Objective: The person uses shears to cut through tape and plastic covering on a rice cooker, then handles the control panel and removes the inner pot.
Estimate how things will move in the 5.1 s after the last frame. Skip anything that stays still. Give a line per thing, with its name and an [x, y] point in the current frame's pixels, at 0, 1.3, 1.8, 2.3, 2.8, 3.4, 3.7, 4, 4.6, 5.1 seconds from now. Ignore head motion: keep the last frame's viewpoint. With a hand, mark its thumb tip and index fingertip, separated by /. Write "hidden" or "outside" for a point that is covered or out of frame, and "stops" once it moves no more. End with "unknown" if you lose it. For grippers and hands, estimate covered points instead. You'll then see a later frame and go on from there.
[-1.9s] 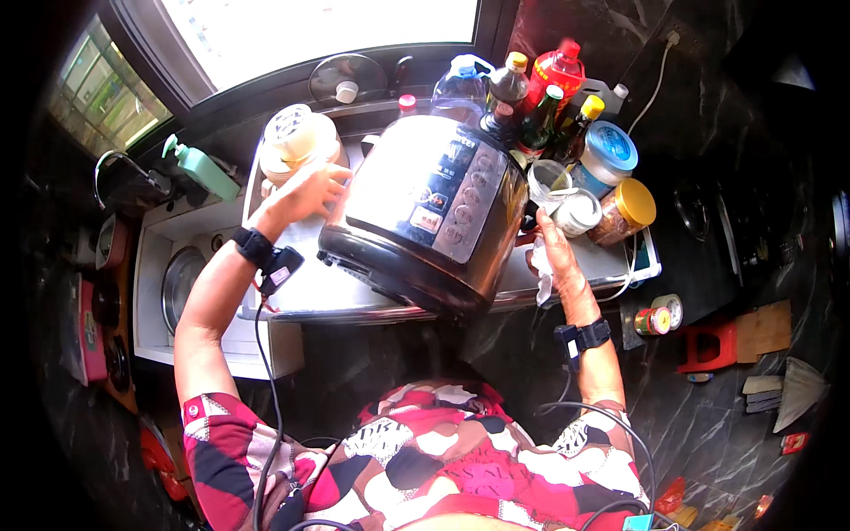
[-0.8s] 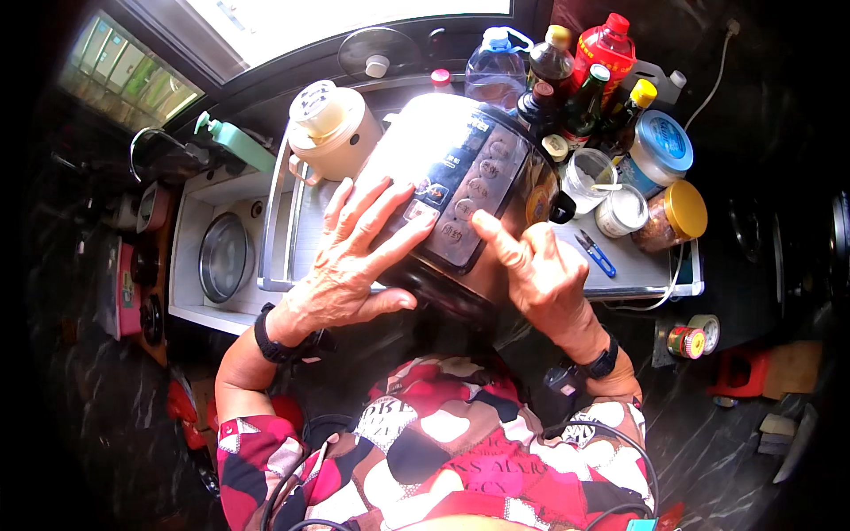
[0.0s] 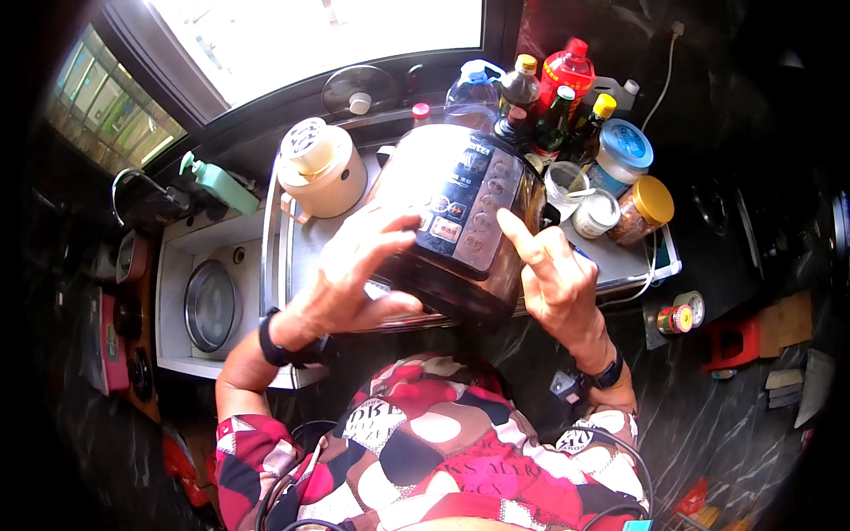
steel and black rice cooker: [452, 223] [467, 217] [470, 218] stops
left hand: [424, 312]/[420, 231] [423, 263]/[431, 175] unknown
right hand: [537, 267]/[511, 228] [545, 230]/[530, 179] [554, 237]/[538, 197] [539, 237]/[525, 194] [536, 258]/[526, 209] [536, 248]/[521, 199] [546, 248]/[532, 198] [532, 248]/[523, 197] [540, 240]/[527, 188] [554, 244]/[532, 199]

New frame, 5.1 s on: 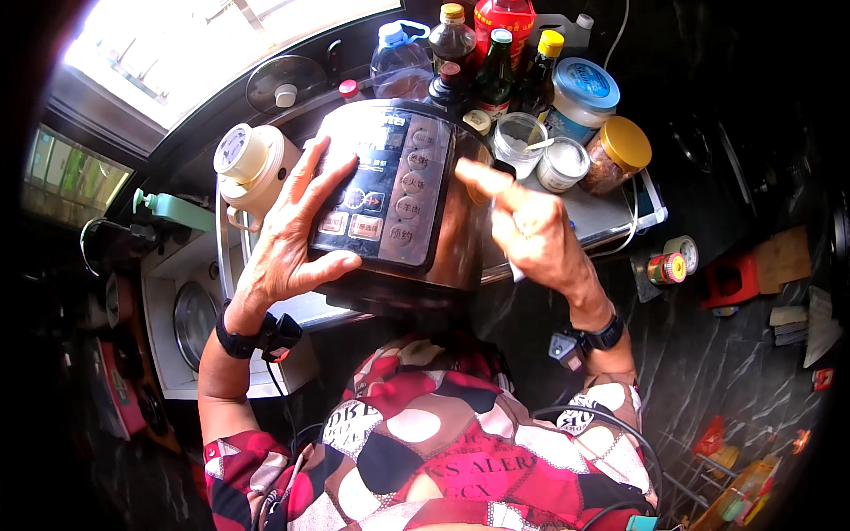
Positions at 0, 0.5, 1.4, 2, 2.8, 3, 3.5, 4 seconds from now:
steel and black rice cooker: [398, 203] [378, 209] [341, 221] [351, 213] [366, 216] [363, 212] [347, 218] [345, 219]
right hand: [504, 217]/[465, 170] [494, 203]/[462, 147] [394, 242]/[388, 179] [433, 241]/[456, 172] [448, 250]/[476, 179] [447, 252]/[475, 181] [446, 260]/[478, 186] [452, 257]/[485, 186]

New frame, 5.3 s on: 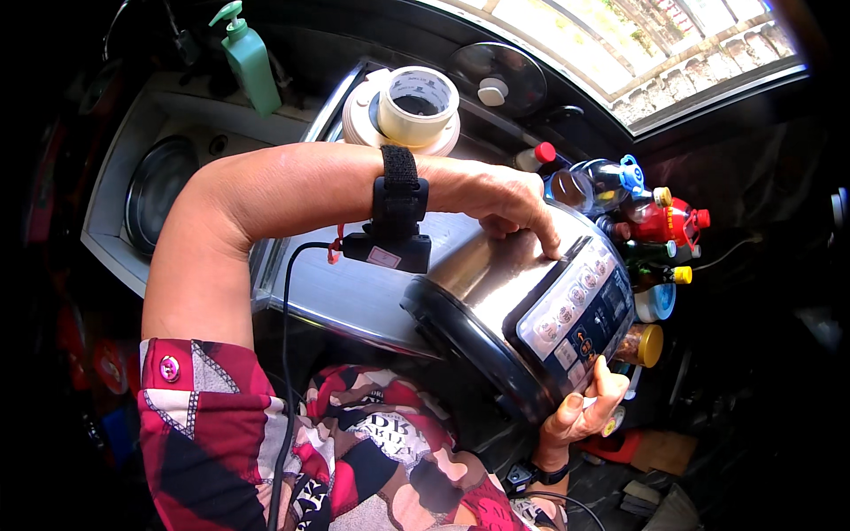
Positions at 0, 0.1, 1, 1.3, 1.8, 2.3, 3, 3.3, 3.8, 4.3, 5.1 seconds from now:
steel and black rice cooker: [522, 308] [521, 306] [527, 308] [530, 309] [531, 310] [529, 309] [524, 309] [525, 311] [525, 311] [527, 307] [508, 339]
crumpled white plastic scrap: [588, 402] [588, 402] [588, 406] [590, 408] [589, 410] [590, 407] [588, 407] [588, 407] [586, 405] [558, 403] hidden
left hand: [554, 255]/[529, 248] [553, 253]/[528, 247] [561, 246]/[531, 244] [576, 237]/[529, 239] [566, 265]/[529, 253] [562, 253]/[518, 228] [525, 219]/[517, 216] [564, 248]/[522, 229] [560, 245]/[526, 241] [559, 222]/[534, 239] [490, 287]/[491, 241]
right hand: [578, 397]/[601, 360] [573, 396]/[599, 361] [570, 396]/[600, 365] [571, 398]/[600, 367] [572, 397]/[601, 368] [577, 396]/[601, 367] [575, 392]/[598, 366] [577, 391]/[598, 366] [574, 392]/[599, 366] [603, 364]/[605, 347] [580, 395]/[592, 361]

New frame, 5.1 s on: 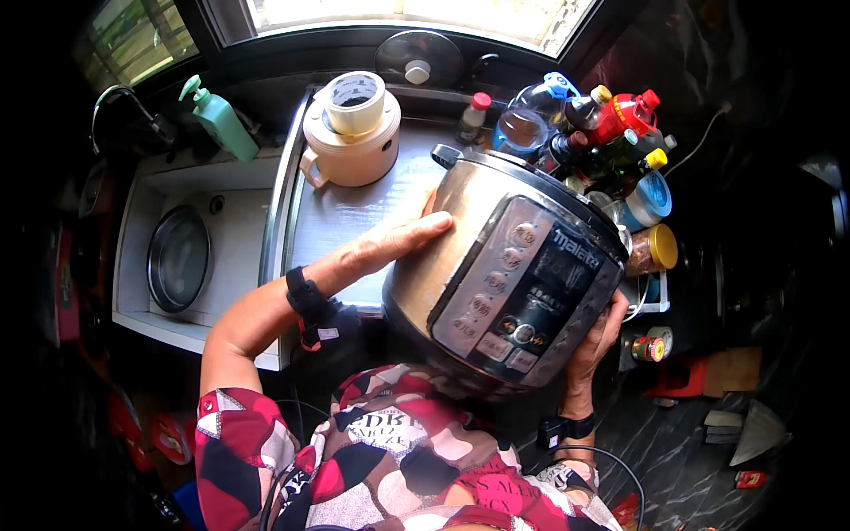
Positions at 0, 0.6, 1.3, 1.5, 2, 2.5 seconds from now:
steel and black rice cooker: [505, 276] [568, 330] [489, 228] [474, 215] [476, 198] [487, 217]
left hand: [455, 213]/[457, 193] [504, 300]/[508, 192] [366, 175]/[393, 153] [363, 177]/[381, 157] [393, 177]/[394, 161] [460, 255]/[490, 194]
right hand: [603, 311]/[607, 283] [643, 399]/[679, 374] [527, 293]/[579, 243] [519, 279]/[571, 232] [529, 265]/[570, 227] [543, 282]/[547, 269]

